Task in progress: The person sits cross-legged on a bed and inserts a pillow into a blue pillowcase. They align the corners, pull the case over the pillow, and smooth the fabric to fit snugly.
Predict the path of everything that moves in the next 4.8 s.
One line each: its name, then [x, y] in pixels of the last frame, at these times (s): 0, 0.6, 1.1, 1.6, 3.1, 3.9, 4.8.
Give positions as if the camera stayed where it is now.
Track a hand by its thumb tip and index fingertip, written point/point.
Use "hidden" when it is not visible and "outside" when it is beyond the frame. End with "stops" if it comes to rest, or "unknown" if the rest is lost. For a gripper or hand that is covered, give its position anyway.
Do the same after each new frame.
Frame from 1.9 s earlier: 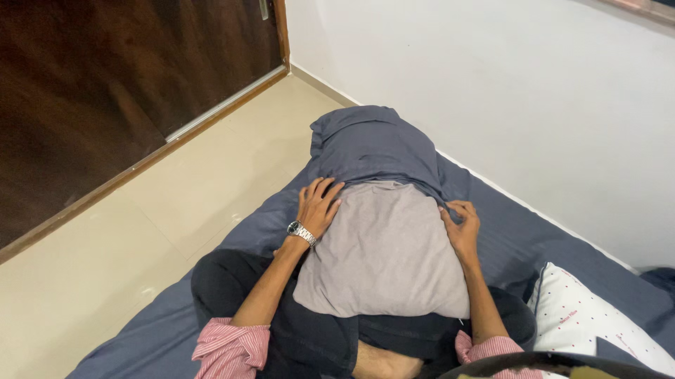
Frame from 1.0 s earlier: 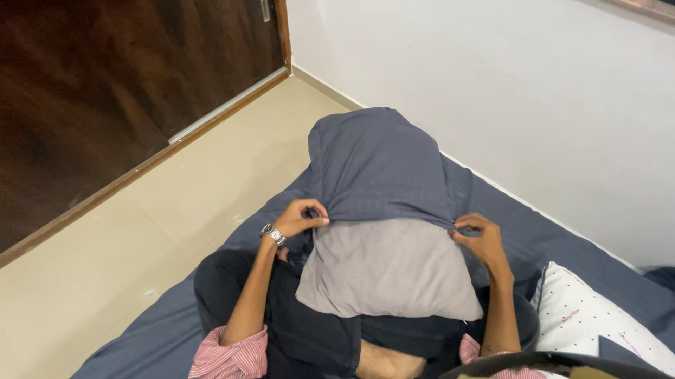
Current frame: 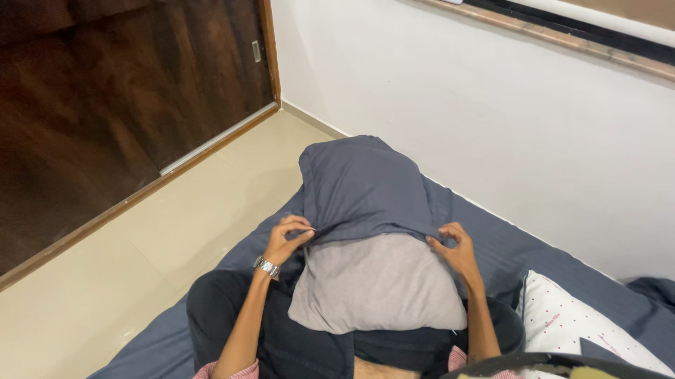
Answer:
light grey pillow: [378, 280] [376, 292] [371, 278] [362, 294] [369, 294] [377, 336] [373, 333]
blue pillowcase: [365, 189] [365, 202] [369, 193] [360, 199] [364, 205] [379, 232] [380, 232]
left hand: [312, 235]/[312, 229] [314, 252]/[318, 248] [310, 232]/[301, 218] [286, 217]/[287, 215] [272, 238]/[273, 225] [300, 315]/[306, 295] [325, 221]/[324, 224]
right hand: [429, 240]/[436, 236] [434, 261]/[437, 240] [437, 240]/[444, 227] [431, 262]/[427, 250] [440, 242]/[449, 253] [458, 261]/[453, 257] [451, 220]/[449, 220]

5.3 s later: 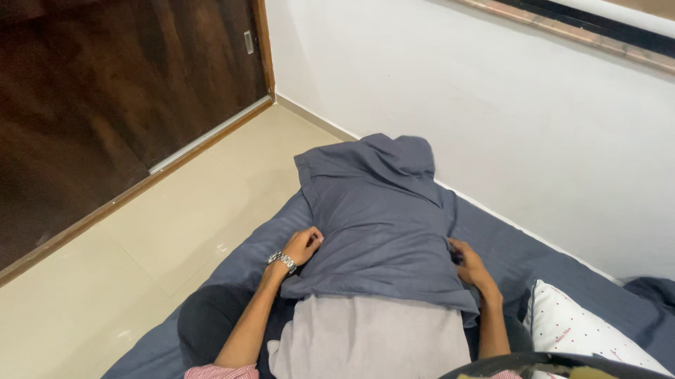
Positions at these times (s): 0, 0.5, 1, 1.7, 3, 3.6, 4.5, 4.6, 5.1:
light grey pillow: [371, 335] [373, 342] [368, 354] [369, 359] [372, 359] [364, 364] stops
blue pillowcase: [376, 226] [380, 236] [378, 247] [381, 251] [385, 251] [384, 260] [385, 259] [384, 260] [382, 264]
left hand: [323, 239]/[319, 237] [314, 223]/[314, 227] [324, 258]/[321, 263] [343, 259]/[344, 262] [343, 241]/[340, 233] [334, 235]/[333, 235] [342, 252]/[336, 248] [337, 257]/[330, 253] [332, 250]/[328, 245]
right hand: [445, 258]/[443, 239] [456, 244]/[455, 236] [452, 251]/[444, 243] [448, 251]/[450, 233] [434, 243]/[437, 238] [458, 259]/[454, 259] [434, 260]/[443, 275] [436, 262]/[448, 276] [449, 258]/[445, 249]

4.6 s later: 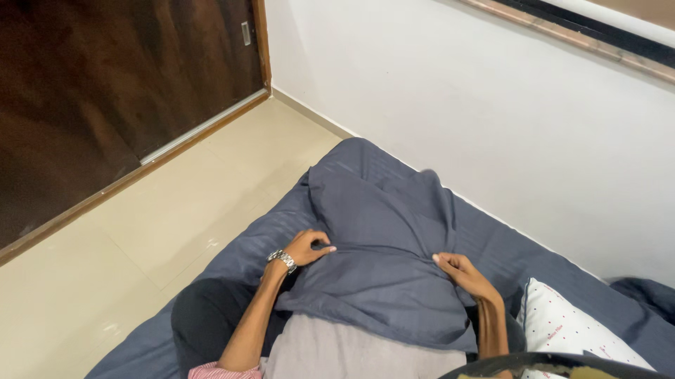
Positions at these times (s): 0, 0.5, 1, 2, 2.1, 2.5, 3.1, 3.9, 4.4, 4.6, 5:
light grey pillow: [361, 354] [361, 357] [315, 368] [354, 367] [355, 369] [336, 368] [322, 364] [348, 373] [352, 375] [358, 373] [359, 376]
blue pillowcase: [382, 257] [381, 261] [381, 270] [379, 271] [379, 271] [380, 276] [379, 278] [382, 266] [384, 265] [384, 266] [382, 271]
left hand: [335, 253]/[328, 249] [331, 246]/[327, 241] [325, 259]/[326, 261] [330, 233]/[328, 231] [337, 236]/[333, 224] [337, 233]/[336, 237] [335, 236]/[337, 233] [337, 235]/[332, 237] [340, 234]/[336, 235] [339, 230]/[336, 230] [341, 231]/[341, 236]
right hand: [434, 260]/[446, 273] [447, 256]/[444, 247] [459, 281]/[458, 283] [432, 255]/[433, 244] [430, 252]/[431, 245] [440, 255]/[438, 258] [453, 263]/[450, 260] outside outside [443, 307]/[447, 306] [428, 244]/[428, 245]

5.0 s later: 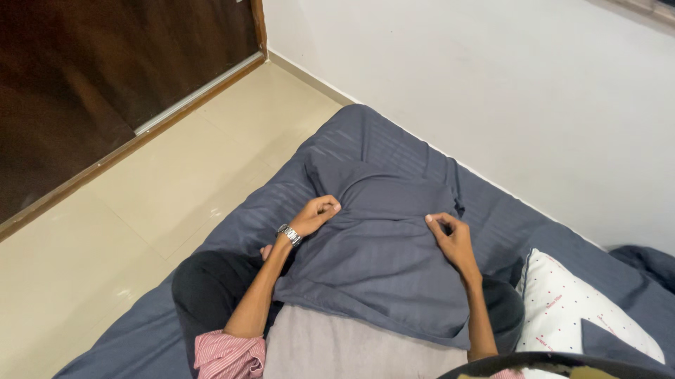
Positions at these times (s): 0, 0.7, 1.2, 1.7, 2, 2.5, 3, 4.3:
light grey pillow: [356, 347] [361, 345] [355, 347] [357, 346] [367, 335] [342, 323] [411, 309] [356, 314]
blue pillowcase: [380, 246] [383, 250] [390, 244] [385, 243] [382, 238] [357, 210] [410, 213] [381, 225]
left hand: [338, 207]/[338, 212] [327, 210]/[326, 207] [326, 215]/[327, 191] [326, 203]/[329, 197] [323, 206]/[322, 202] [326, 150]/[312, 142] [384, 286]/[391, 222] [333, 208]/[332, 204]
right hand: [426, 219]/[426, 220] [458, 255]/[446, 229] [451, 222]/[451, 217] [445, 229]/[443, 220] [444, 231]/[441, 220] [431, 224]/[428, 210] [472, 223]/[467, 208] [427, 224]/[428, 220]

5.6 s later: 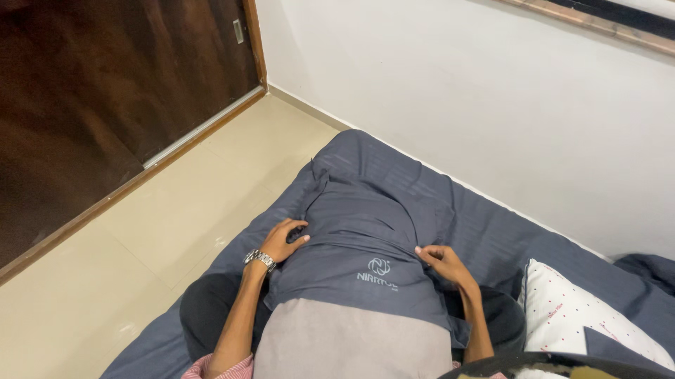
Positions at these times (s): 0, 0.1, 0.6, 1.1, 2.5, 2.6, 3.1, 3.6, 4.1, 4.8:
light grey pillow: [353, 339] [355, 339] [355, 344] [351, 350] [352, 336] [354, 336] [354, 338] [356, 337] [355, 334] [358, 324]
blue pillowcase: [365, 251] [365, 252] [363, 257] [355, 263] [364, 254] [364, 253] [360, 253] [364, 252] [364, 250] [367, 240]
left hand: [309, 238]/[306, 225] [308, 240]/[305, 237] [309, 245]/[311, 228] [301, 241]/[301, 243] [297, 229]/[294, 232] [299, 228]/[295, 211] [288, 210]/[282, 197] [315, 232]/[309, 223] [313, 257]/[308, 234] [302, 233]/[295, 227]
right hand: [417, 252]/[418, 261] [418, 250]/[420, 262] [418, 256]/[416, 246] [396, 277]/[391, 267] [432, 261]/[430, 238] [432, 259]/[429, 235] [423, 245]/[422, 231] [421, 242]/[422, 233] [429, 276]/[423, 241] [434, 247]/[441, 244]

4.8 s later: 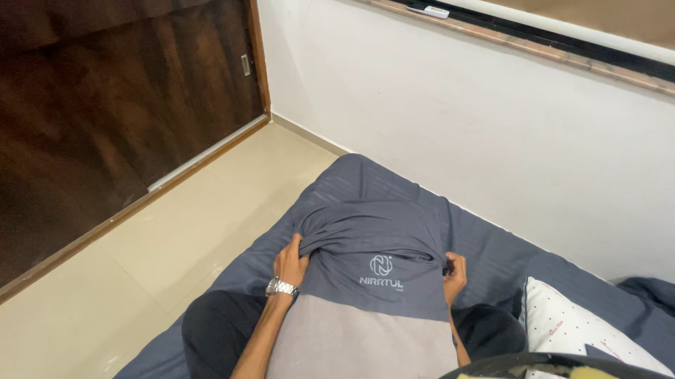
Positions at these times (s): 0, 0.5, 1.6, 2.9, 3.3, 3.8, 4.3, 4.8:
blue pillowcase: [371, 255] [371, 255] [369, 246] [367, 242] [367, 241] [367, 238] [366, 246] [370, 243]
left hand: [308, 248]/[301, 242] [311, 278]/[314, 241] [328, 265]/[334, 254] [325, 250]/[328, 246] [326, 248]/[329, 243] [327, 244]/[330, 240] [323, 247]/[311, 233] [317, 266]/[315, 242]
right hand: [437, 262]/[443, 259] [428, 269]/[431, 247] [410, 267]/[412, 251] [482, 357]/[454, 370] [469, 364]/[445, 368] [433, 356]/[425, 345] [418, 249]/[420, 244] [433, 277]/[430, 249]

